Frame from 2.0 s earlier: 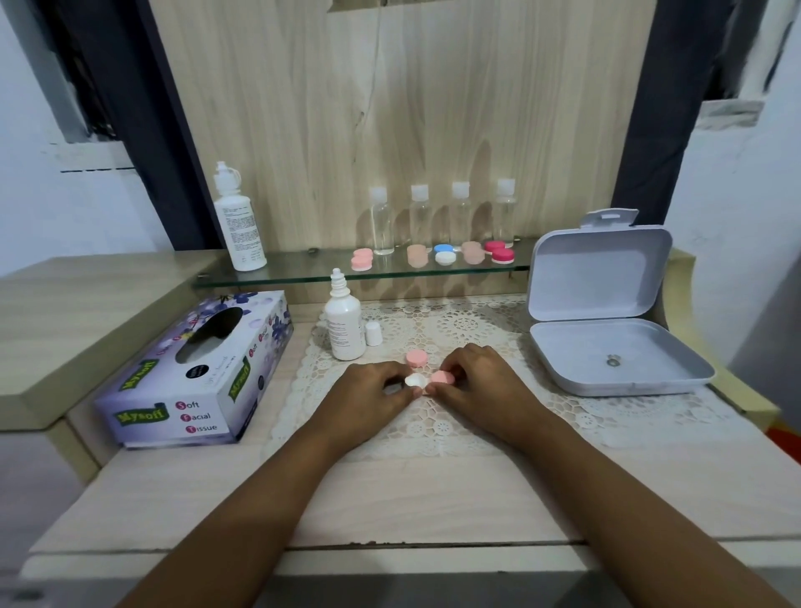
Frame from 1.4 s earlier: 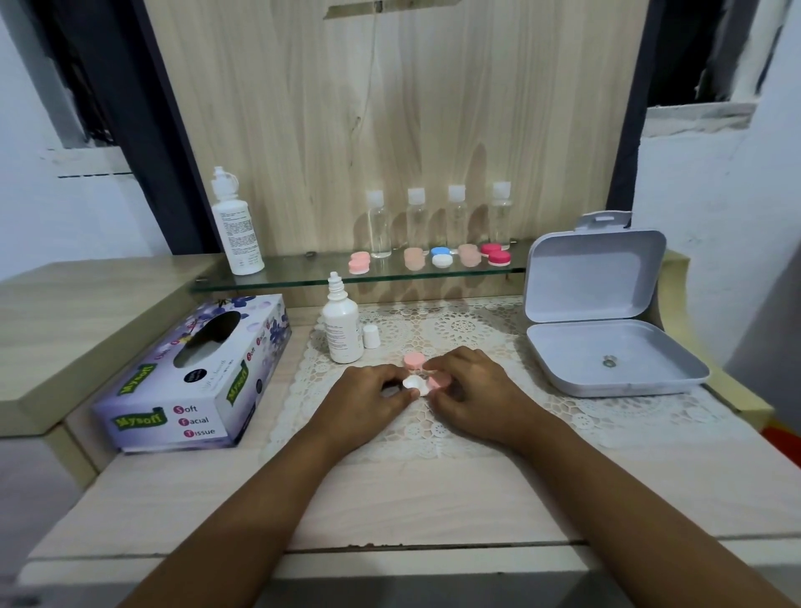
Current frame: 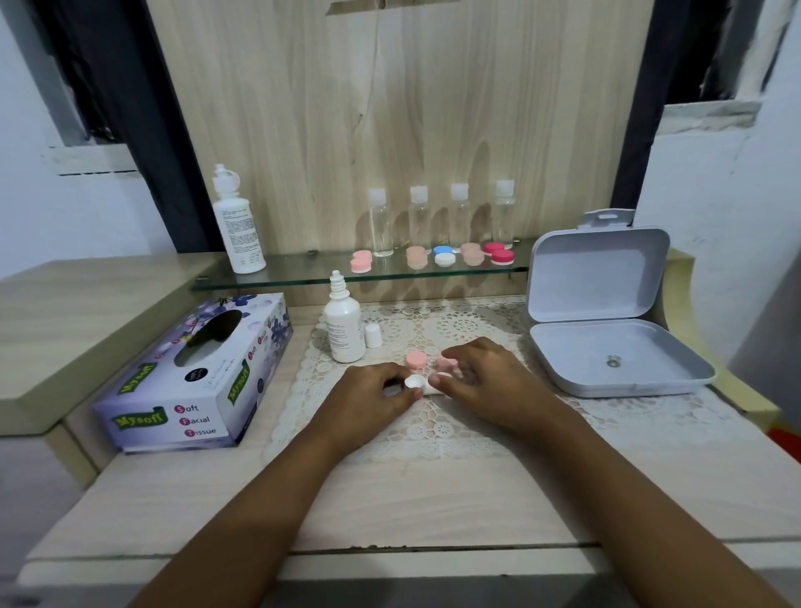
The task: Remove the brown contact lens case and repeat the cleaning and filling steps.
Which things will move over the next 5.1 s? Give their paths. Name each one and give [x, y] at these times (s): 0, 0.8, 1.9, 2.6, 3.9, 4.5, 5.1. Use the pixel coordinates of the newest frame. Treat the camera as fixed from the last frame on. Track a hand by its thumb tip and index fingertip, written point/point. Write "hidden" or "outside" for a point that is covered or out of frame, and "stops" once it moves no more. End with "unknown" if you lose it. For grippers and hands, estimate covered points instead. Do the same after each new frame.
white contact lens case base: [427, 384] [434, 373] [590, 325] [569, 312] [441, 385] stops
left hand: [421, 386]/[421, 370] [421, 380]/[411, 358] [419, 382]/[403, 352] [421, 382]/[403, 353] [351, 298]/[370, 285] [222, 334]/[223, 338] [219, 339]/[235, 342]
right hand: [430, 373]/[436, 348] [446, 370]/[445, 356] [620, 348]/[591, 327] [596, 330]/[572, 304] [452, 387]/[451, 366] stops

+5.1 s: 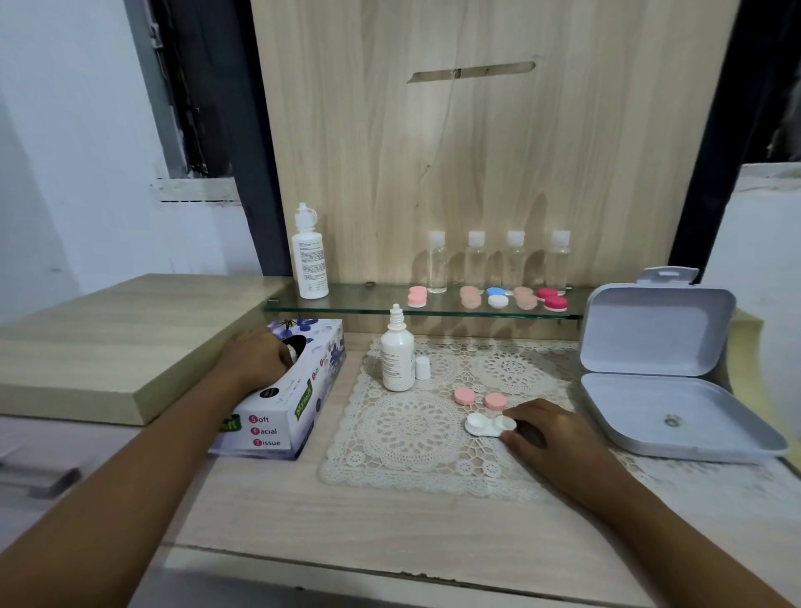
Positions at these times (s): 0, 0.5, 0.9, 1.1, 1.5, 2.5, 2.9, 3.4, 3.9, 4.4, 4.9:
white facial tissue: [290, 352] [280, 348] [280, 323] [266, 309] [334, 299] [450, 422] [460, 444] [466, 445] [469, 448] stops
left hand: [284, 357]/[295, 361] [279, 321]/[284, 326] [269, 304]/[276, 304] [261, 277]/[271, 284] [325, 275]/[337, 283] [470, 380]/[461, 383] [473, 410]/[482, 404] [481, 422]/[488, 418] [479, 423]/[480, 425] [478, 423]/[480, 420] [476, 425]/[471, 429]

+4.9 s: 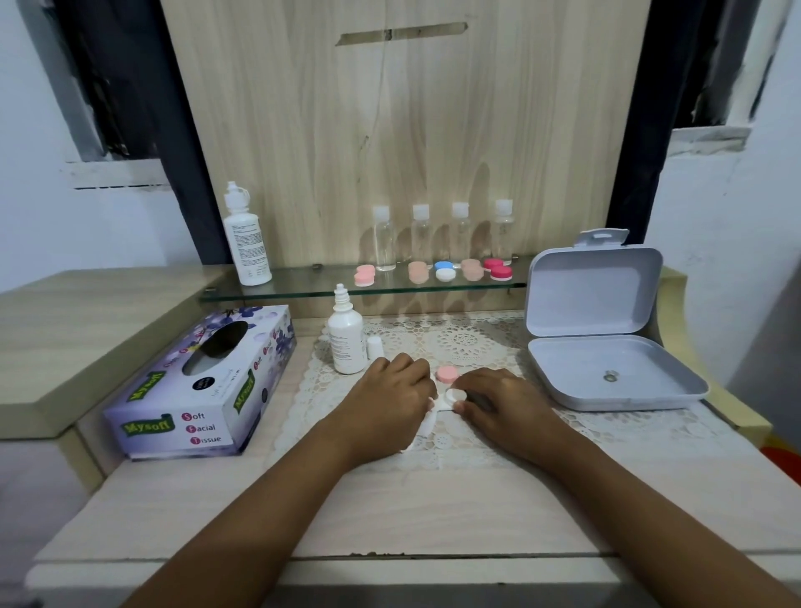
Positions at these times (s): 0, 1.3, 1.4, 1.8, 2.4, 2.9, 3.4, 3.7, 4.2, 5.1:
white facial tissue: [427, 421] [411, 407] [409, 399] [425, 393] [495, 417] [484, 430] [481, 435] [480, 438] [481, 437] hidden
left hand: [427, 399]/[423, 404] [420, 386]/[427, 377] [417, 379]/[422, 369] [431, 385]/[433, 362] [440, 381]/[438, 382] [442, 399]/[439, 392] stops
right hand: [455, 399]/[451, 389] [452, 396]/[441, 369] [453, 394]/[438, 361] [451, 376]/[436, 360] [478, 349]/[492, 364] [465, 383]/[451, 369] [456, 391]/[442, 386] [455, 391]/[444, 380] [455, 392]/[441, 383] [451, 400]/[448, 384]

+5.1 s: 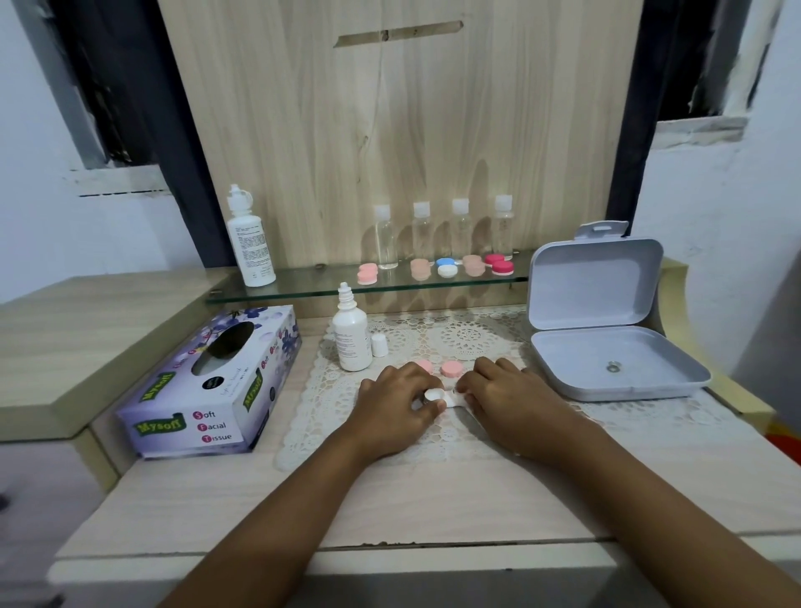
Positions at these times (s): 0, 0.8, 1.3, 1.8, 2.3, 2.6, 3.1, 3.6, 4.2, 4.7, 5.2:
white contact lens case base: [444, 397] [446, 381] [448, 386] [447, 386] [442, 377] [442, 378] [436, 382] [436, 384] [441, 378] stops
white facial tissue: hidden [485, 413] [484, 420] [482, 420] [479, 431] [484, 430] [472, 434] [473, 433] [488, 423] [492, 420] [486, 427]
left hand: [445, 394]/[447, 382] [445, 379]/[457, 374] [449, 389]/[454, 378] [448, 401]/[453, 376] [445, 393]/[444, 365] [444, 393]/[441, 363] [448, 397]/[452, 370] [450, 402]/[456, 371] [445, 394]/[444, 366] [441, 388]/[443, 358] [445, 393]/[449, 362]
right hand: [456, 394]/[453, 378] [465, 377]/[455, 369] [467, 370]/[461, 366] [465, 376]/[463, 363] [465, 396]/[453, 383] [472, 385]/[461, 381] [459, 411]/[441, 386] [453, 416]/[436, 390] [478, 386]/[458, 377] [476, 381]/[462, 369] [465, 382]/[453, 353]

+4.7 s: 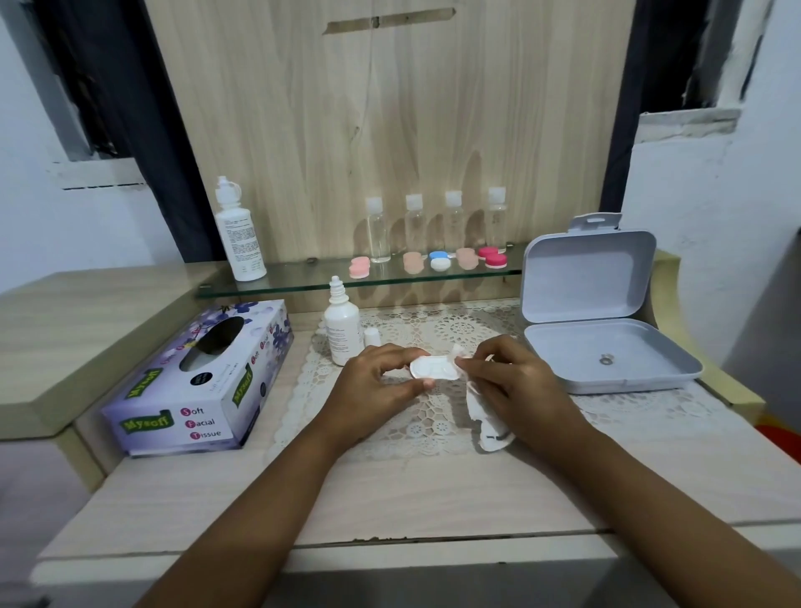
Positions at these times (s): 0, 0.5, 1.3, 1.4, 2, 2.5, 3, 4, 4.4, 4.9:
white contact lens case base: [434, 367] [437, 371] [434, 376] [432, 382] stops
white facial tissue: [486, 414] [479, 420] [477, 416] [477, 420] [478, 403] [469, 381] [444, 372] outside outside outside
left hand: [433, 382]/[436, 352] [438, 387]/[442, 356] [422, 372]/[423, 355] [420, 378]/[421, 359] [418, 384]/[417, 370] [416, 392]/[399, 371] [390, 404]/[383, 364] outside outside outside
right hand: [469, 375]/[456, 363] [458, 376]/[446, 347] [468, 369]/[457, 363] [463, 367]/[456, 366] [476, 398]/[464, 390] [484, 386]/[472, 384] [463, 376]/[451, 367] outside outside outside

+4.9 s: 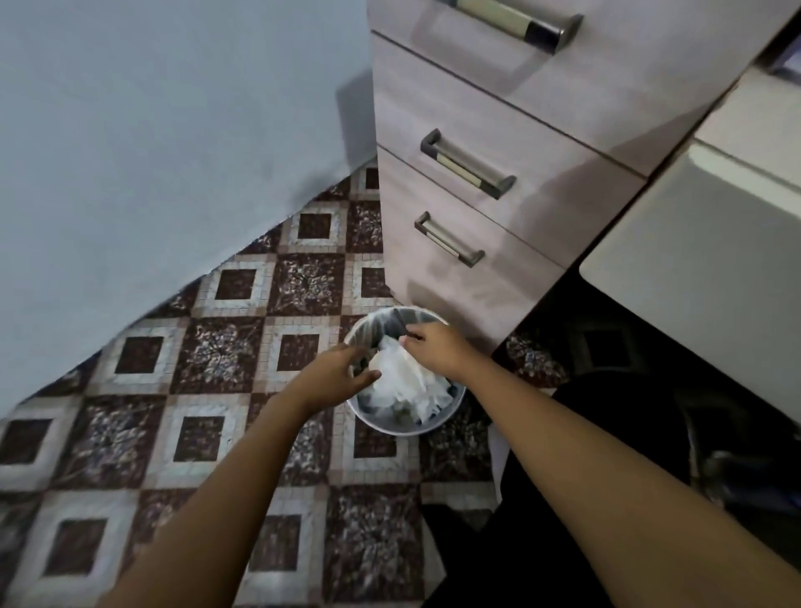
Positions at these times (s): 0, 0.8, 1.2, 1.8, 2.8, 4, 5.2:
white facial tissue: [396, 361] [419, 384] [419, 384] hidden hidden hidden hidden
left hand: [378, 373]/[372, 352] [384, 241]/[373, 204] [551, 70]/outside unknown
right hand: [399, 337]/[406, 327] [424, 220]/[412, 207] outside unknown

